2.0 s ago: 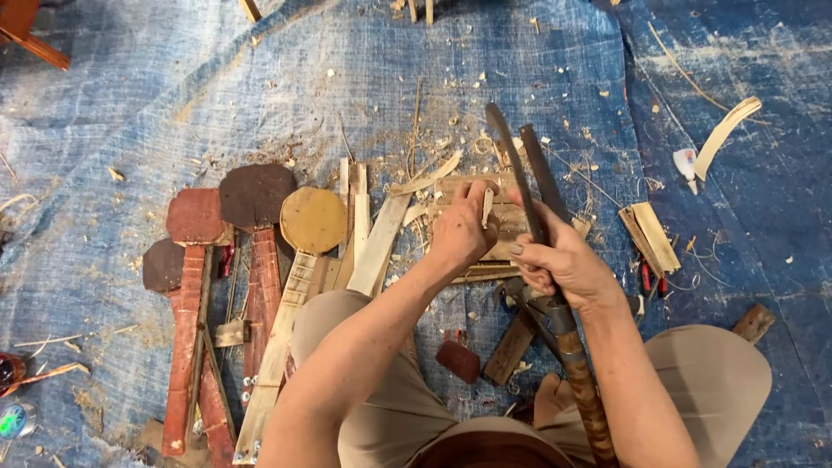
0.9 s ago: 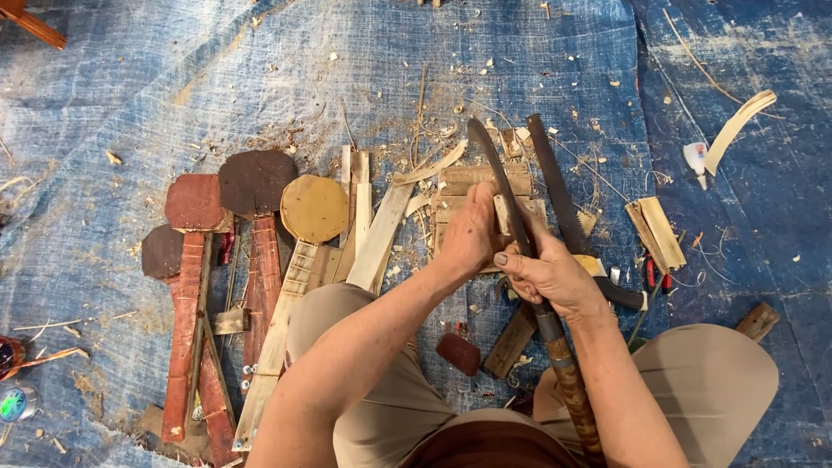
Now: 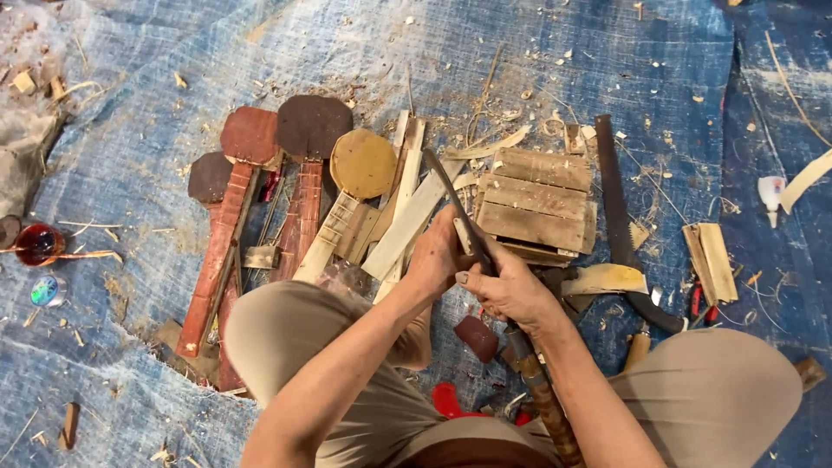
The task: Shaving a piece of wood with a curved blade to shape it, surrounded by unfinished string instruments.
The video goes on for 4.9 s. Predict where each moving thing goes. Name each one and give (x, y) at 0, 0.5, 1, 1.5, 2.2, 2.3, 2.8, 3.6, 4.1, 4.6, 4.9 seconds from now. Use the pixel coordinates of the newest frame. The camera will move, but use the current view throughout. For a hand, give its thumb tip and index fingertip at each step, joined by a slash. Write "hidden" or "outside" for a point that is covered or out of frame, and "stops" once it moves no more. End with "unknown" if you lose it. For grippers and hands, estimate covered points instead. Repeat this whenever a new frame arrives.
curved billhook knife with long wooden handle: (508, 322) (503, 328) (501, 329) (498, 327) (499, 326) (502, 325) (499, 330) (498, 332) (507, 325) (497, 340) (500, 335)
small flat pale piece of wood: (463, 235) (457, 241) (453, 246) (451, 247) (453, 245) (456, 243) (452, 250) (451, 251) (442, 247) stops
left hand: (481, 259)/(465, 224) (469, 259)/(459, 233) (471, 261)/(462, 243) (468, 261)/(462, 246) (466, 260)/(450, 230) (467, 256)/(452, 227) (457, 256)/(448, 232) (461, 257)/(444, 240) (447, 253)/(432, 237) (441, 248)/(427, 234) (441, 250)/(426, 235)
right hand: (459, 276)/(466, 226) (453, 274)/(454, 241) (449, 280)/(454, 238) (451, 283)/(455, 237) (456, 284)/(453, 248) (457, 284)/(455, 246) (453, 288)/(452, 257) (459, 282)/(458, 250) (484, 303)/(476, 304) (476, 312)/(469, 308) (472, 311)/(463, 299)

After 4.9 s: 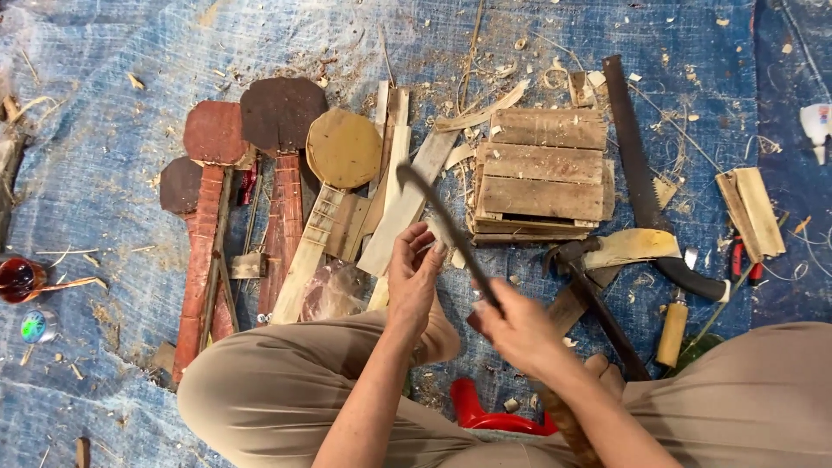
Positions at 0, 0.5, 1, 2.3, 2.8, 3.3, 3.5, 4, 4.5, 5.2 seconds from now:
curved billhook knife with long wooden handle: (515, 328) (534, 314) (514, 318) (507, 312) stops
left hand: (442, 241)/(425, 224) (446, 245)/(425, 215) (461, 241)/(436, 213) (464, 255)/(437, 206) (460, 250)/(438, 209) stops
right hand: (483, 303)/(472, 291) (524, 294)/(493, 286) (461, 257)/(449, 215) (456, 268)/(448, 216) (450, 270)/(445, 214) (450, 273)/(445, 217) (450, 276)/(443, 218) (445, 274)/(440, 215) (453, 270)/(445, 212) (450, 269)/(442, 219)

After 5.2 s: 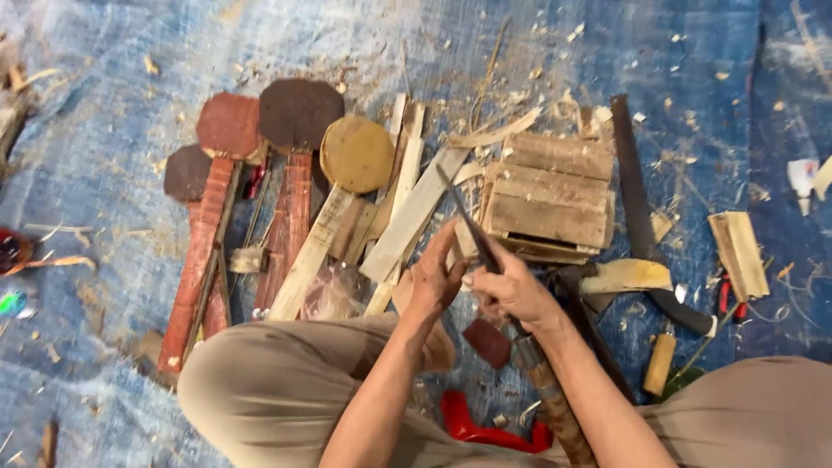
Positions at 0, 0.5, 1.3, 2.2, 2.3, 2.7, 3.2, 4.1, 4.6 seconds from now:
left hand: (468, 264)/(455, 223) (462, 253)/(450, 217) (462, 256)/(451, 217) (453, 264)/(450, 223) (439, 243)/(440, 214) (473, 164)/(479, 176) (448, 155)/(457, 188) (449, 160)/(454, 191) (441, 160)/(450, 190)
right hand: (467, 282)/(462, 232) (472, 281)/(463, 235) (473, 289)/(461, 240) (477, 282)/(470, 238) (479, 280)/(473, 236) (481, 280)/(477, 234) (475, 288)/(478, 238) (473, 289)/(475, 236) (469, 285)/(470, 239)

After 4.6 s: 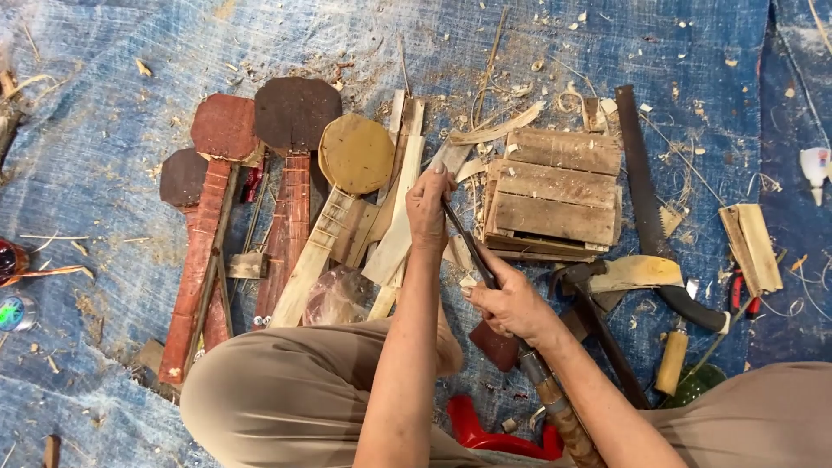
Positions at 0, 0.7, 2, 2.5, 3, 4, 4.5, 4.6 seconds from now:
curved billhook knife with long wooden handle: (517, 334) (517, 335) (540, 334) (563, 324) (563, 342) (572, 335) (568, 332) (564, 334)
small flat pale piece of wood: (459, 252) (454, 255) (496, 250) (531, 210) (511, 203) (507, 228) stops
left hand: (439, 166)/(448, 196) (434, 168)/(445, 199) (518, 233)/(477, 223) (538, 197)/(499, 185) (544, 215)/(506, 205) (372, 374)/(373, 373) (342, 363)/(343, 353) (305, 325)/(311, 318)
right hand: (469, 293)/(470, 245) (464, 297)/(465, 245) (493, 259)/(488, 244) (537, 231)/(535, 223) (513, 259)/(510, 227) (535, 261)/(529, 241) (527, 259)/(523, 241) (523, 266)/(519, 255)

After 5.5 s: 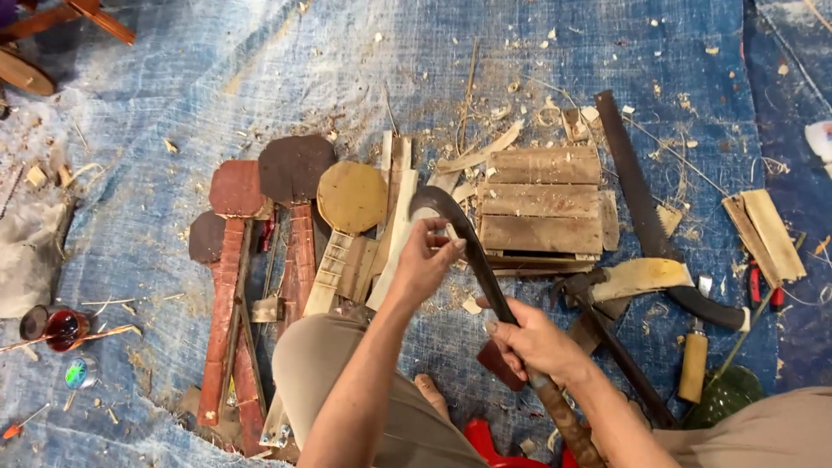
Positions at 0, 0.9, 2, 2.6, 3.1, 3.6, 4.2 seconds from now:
curved billhook knife with long wooden handle: (511, 328) (498, 335) (502, 341) (498, 346) stops
small flat pale piece of wood: (439, 229) (423, 241) (422, 248) (416, 242) (425, 249) (418, 251) (412, 241)
left hand: (464, 241)/(445, 223) (429, 246)/(421, 240) (423, 244)/(412, 241) stops
right hand: (490, 321)/(481, 318) (472, 330)/(460, 304) (481, 337)/(471, 301) (475, 336)/(463, 313) (480, 336)/(470, 310) (478, 341)/(468, 308) (471, 337)/(461, 317)

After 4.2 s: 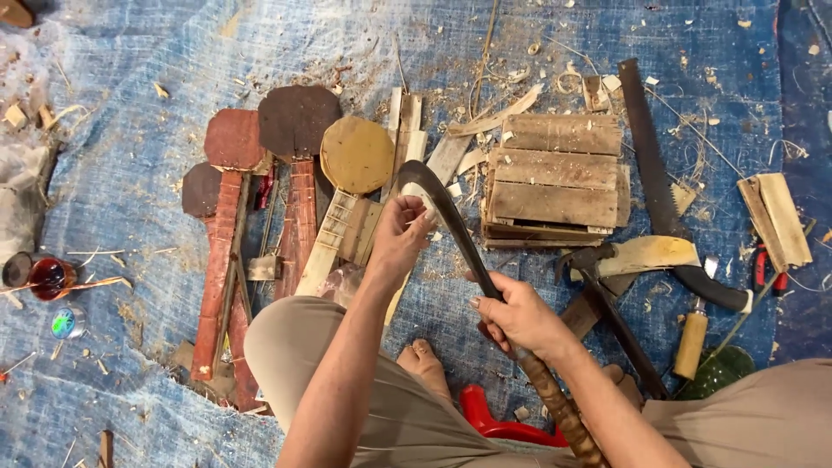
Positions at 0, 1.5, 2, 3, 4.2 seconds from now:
left hand: (433, 208)/(419, 203) (436, 208)/(421, 203) (439, 208)/(428, 202) (438, 205)/(424, 199) (419, 190)/(407, 167)
right hand: (476, 302)/(466, 281) (480, 303)/(469, 283) (488, 302)/(482, 266) (489, 302)/(480, 284) (490, 305)/(486, 293)

